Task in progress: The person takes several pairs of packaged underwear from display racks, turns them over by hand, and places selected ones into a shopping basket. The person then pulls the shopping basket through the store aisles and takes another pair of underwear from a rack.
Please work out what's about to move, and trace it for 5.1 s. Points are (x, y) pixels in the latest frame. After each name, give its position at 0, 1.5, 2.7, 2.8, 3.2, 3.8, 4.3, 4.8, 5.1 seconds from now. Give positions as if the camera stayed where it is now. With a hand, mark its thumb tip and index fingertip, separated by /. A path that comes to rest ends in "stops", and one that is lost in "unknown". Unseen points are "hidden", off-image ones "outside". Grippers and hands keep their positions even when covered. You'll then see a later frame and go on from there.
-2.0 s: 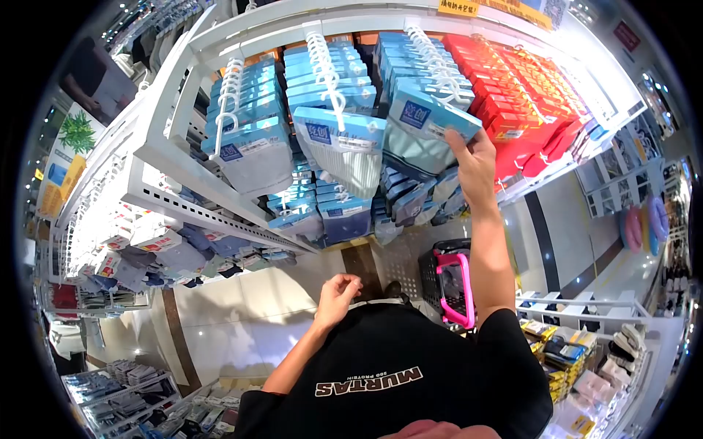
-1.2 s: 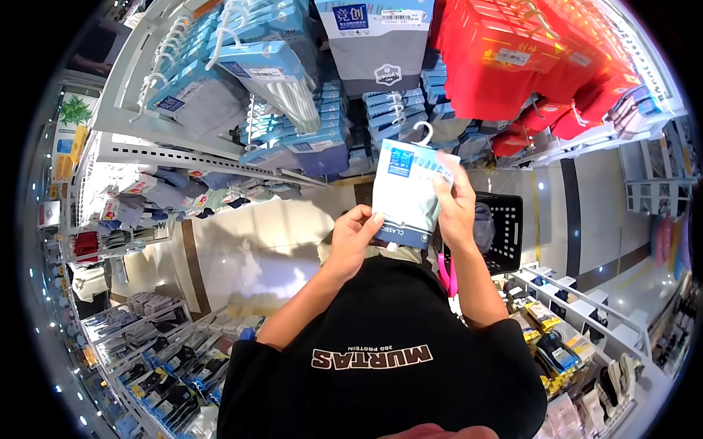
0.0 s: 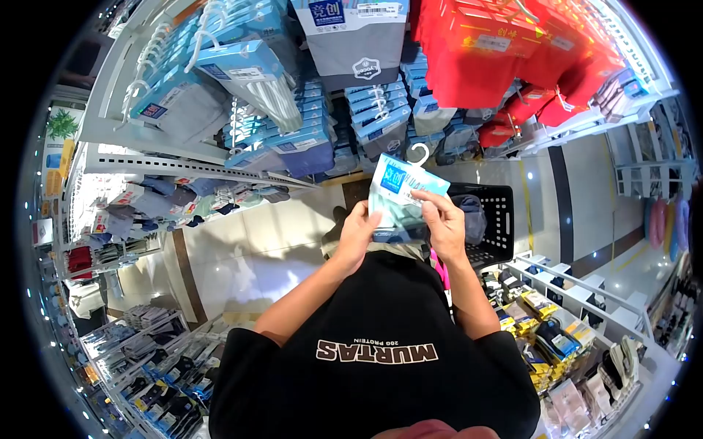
pale blue underwear pack with navy waistband: (402, 198) (357, 53) stops
red underwear pack: (478, 64) (479, 64) (402, 197) (404, 196) (401, 208) (400, 201) (405, 204) (407, 209) (411, 206)
left hand: (380, 210)/(385, 206) (383, 225)/(386, 224) (374, 194)/(388, 200) (381, 198)/(393, 203) (377, 218)/(389, 212) (382, 209)/(392, 213) (399, 217)/(391, 206) (384, 222)/(386, 212) (382, 211)/(380, 199)
right hand: (424, 205)/(415, 197) (512, 61)/(538, 50) (397, 232)/(402, 207) (400, 223)/(406, 203) (424, 200)/(413, 199) (403, 222)/(407, 204) (407, 219)/(410, 215) (412, 213)/(413, 209) (428, 208)/(424, 196)

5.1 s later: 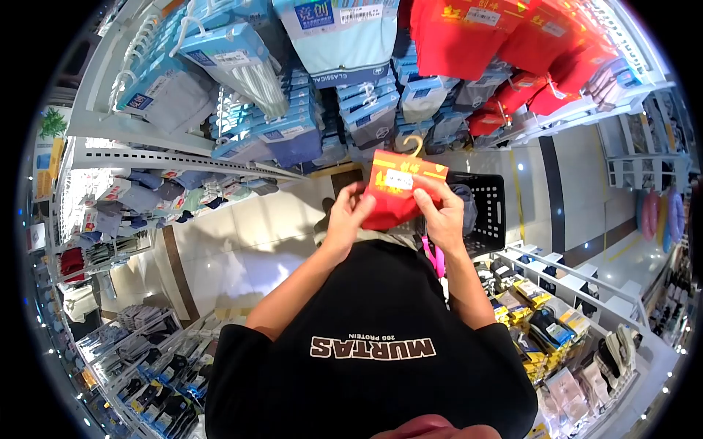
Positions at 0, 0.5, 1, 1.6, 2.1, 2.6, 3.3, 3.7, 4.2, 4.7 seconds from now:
red underwear pack: (400, 191) (471, 121) (468, 47) stops
grey-green underwear pack with blue header: (422, 101) (422, 101) (422, 101) (422, 101) (424, 108) (443, 179) (389, 197) (389, 201) stops
left hand: (370, 196)/(368, 185) (377, 209)/(380, 207) (372, 216)/(375, 215) (371, 215)/(375, 213) (370, 215)/(374, 213) (392, 215)/(391, 197) (372, 193)/(380, 199) (381, 206)/(385, 208) (380, 203)/(380, 200) (383, 212)/(383, 209)
right hand: (418, 192)/(414, 180) (503, 120)/(509, 104) (515, 34)/(515, 24) (448, 97)/(458, 85) (439, 107)/(442, 100) (463, 160)/(473, 137) (389, 218)/(393, 200) (418, 188)/(403, 188) (386, 221)/(391, 197) (396, 206)/(393, 203)

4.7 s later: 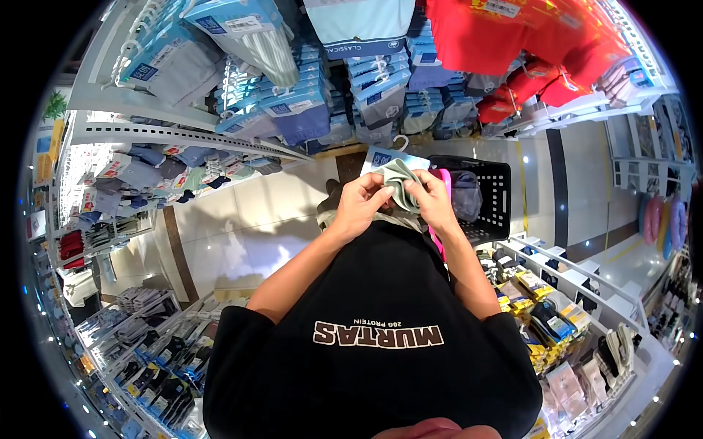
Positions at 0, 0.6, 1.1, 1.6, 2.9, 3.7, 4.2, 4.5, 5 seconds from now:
grey-green underwear pack with blue header: (395, 179) (448, 152) (448, 104) (445, 88) stops
black shopping basket with pink handle: (472, 201) (472, 201) (472, 201) (472, 201) (539, 186) (579, 208) (590, 196) (590, 184) (608, 173)
left hand: (392, 189)/(392, 186) (391, 189)/(392, 195) (390, 193)/(393, 199) (437, 212)/(449, 188) (518, 207)/(523, 204) (556, 217)/(561, 212) (573, 217)/(579, 212) (577, 215)/(583, 209) (574, 198)/(582, 187)
right hand: (405, 185)/(402, 181) (471, 143)/(490, 119) (467, 94)/(465, 83) (467, 177)/(470, 170) (516, 221)/(523, 223) (559, 229)/(563, 230) (572, 226)/(577, 229) (576, 223)/(581, 224) (598, 192)/(605, 188)

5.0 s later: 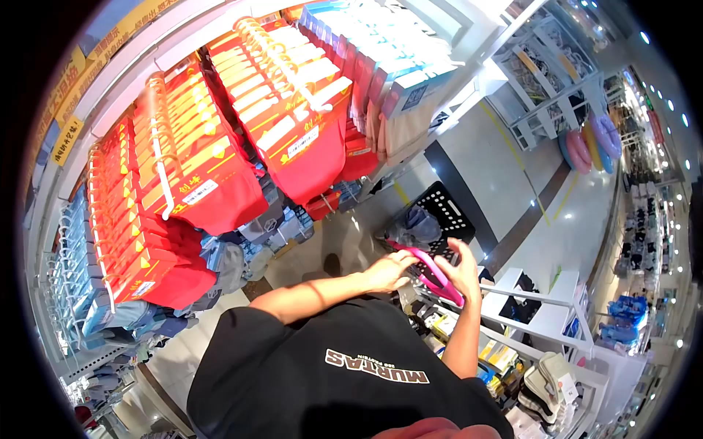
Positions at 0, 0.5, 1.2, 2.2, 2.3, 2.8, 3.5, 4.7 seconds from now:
white underwear pack with blue header: (413, 112) (411, 114) (436, 127) (366, 220) (370, 228) (370, 228) (422, 165) (405, 98)
red underwear pack: (308, 154) (308, 154) (308, 154) (308, 154) (308, 154) (308, 154) (308, 154) (370, 173)
left hand: (409, 282)/(418, 262) (362, 267)/(355, 257) (374, 257)/(366, 249) (376, 237)/(376, 233) (379, 237)/(378, 231) (379, 247)/(378, 239) (381, 248)/(380, 248) (365, 201)/(350, 181)
right hand: (437, 260)/(451, 241) (434, 99)/(443, 78) (476, 114)/(452, 92) (384, 236)/(378, 229) (384, 217)/(377, 220) (387, 239)/(378, 229) (450, 164)/(455, 138) (454, 171)/(465, 136)

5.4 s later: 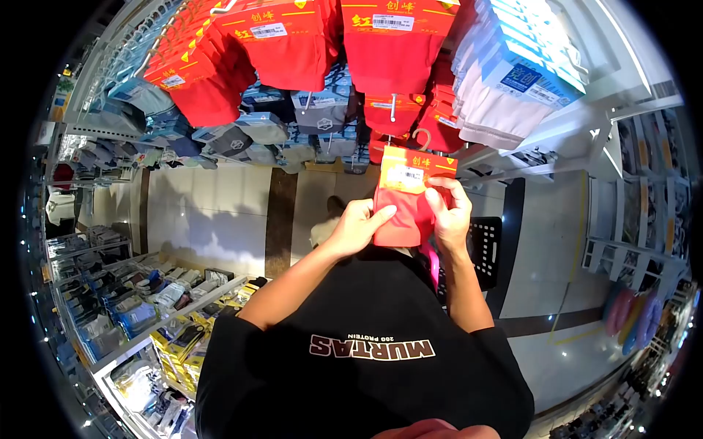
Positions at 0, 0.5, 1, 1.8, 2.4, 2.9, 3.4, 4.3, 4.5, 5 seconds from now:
red underwear pack: (411, 195) (389, 189) (397, 193) (402, 175) (391, 54) stops
red underwear pack: (282, 48) (282, 48) (282, 48) (282, 48) (282, 48) (299, 44) (273, 137) (390, 193) (391, 189) (406, 187)
left hand: (393, 210)/(400, 210) (352, 171)/(376, 189) (374, 194)/(383, 190) (380, 185)/(381, 181) (254, 68)/(228, 55) (254, 39)/(252, 40) (209, 130)/(218, 115) (366, 183)/(365, 199) (367, 179)/(369, 195) (389, 208)/(372, 182)
right hand: (427, 192)/(428, 184) (381, 230)/(391, 200) (422, 196)/(414, 195) (412, 187)/(411, 176) (410, 65)/(408, 50) (407, 160)/(421, 133) (403, 199)/(412, 168) (387, 216)/(392, 196) (377, 227)/(388, 203) (415, 193)/(411, 192)

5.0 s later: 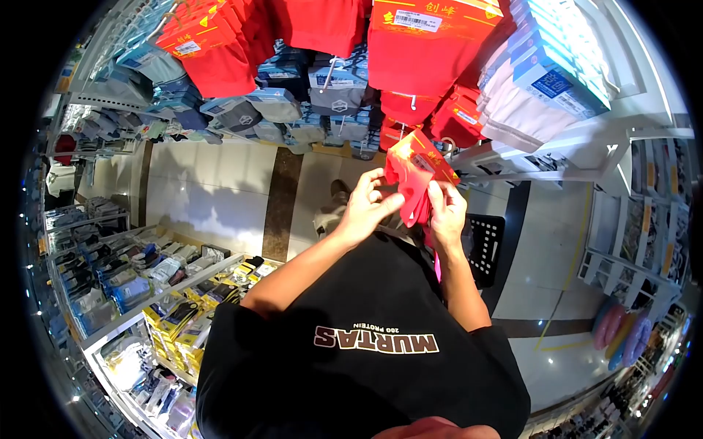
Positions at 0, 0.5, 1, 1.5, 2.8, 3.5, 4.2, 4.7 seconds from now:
black shopping basket with pink handle: (472, 250) (472, 250) (472, 250) (472, 250) (466, 251) (499, 281) (531, 306) (561, 310)
red underwear pack: (418, 178) (412, 182) (400, 172) (338, 59) (311, 28) (311, 28) (311, 28) hidden
left hand: (403, 198)/(386, 169) (375, 190)/(384, 185) (372, 189)/(372, 186) (307, 165)/(318, 162) (412, 257)/(430, 249) (456, 280)/(456, 274) (508, 274)/(509, 269) (553, 279)/(554, 275)
right hand: (429, 185)/(425, 184) (422, 189)/(421, 189) (416, 188)/(410, 180) (352, 68)/(336, 60) (417, 285)/(440, 288) (455, 292)/(457, 293) (501, 293)/(500, 298) (545, 291)/(541, 295)

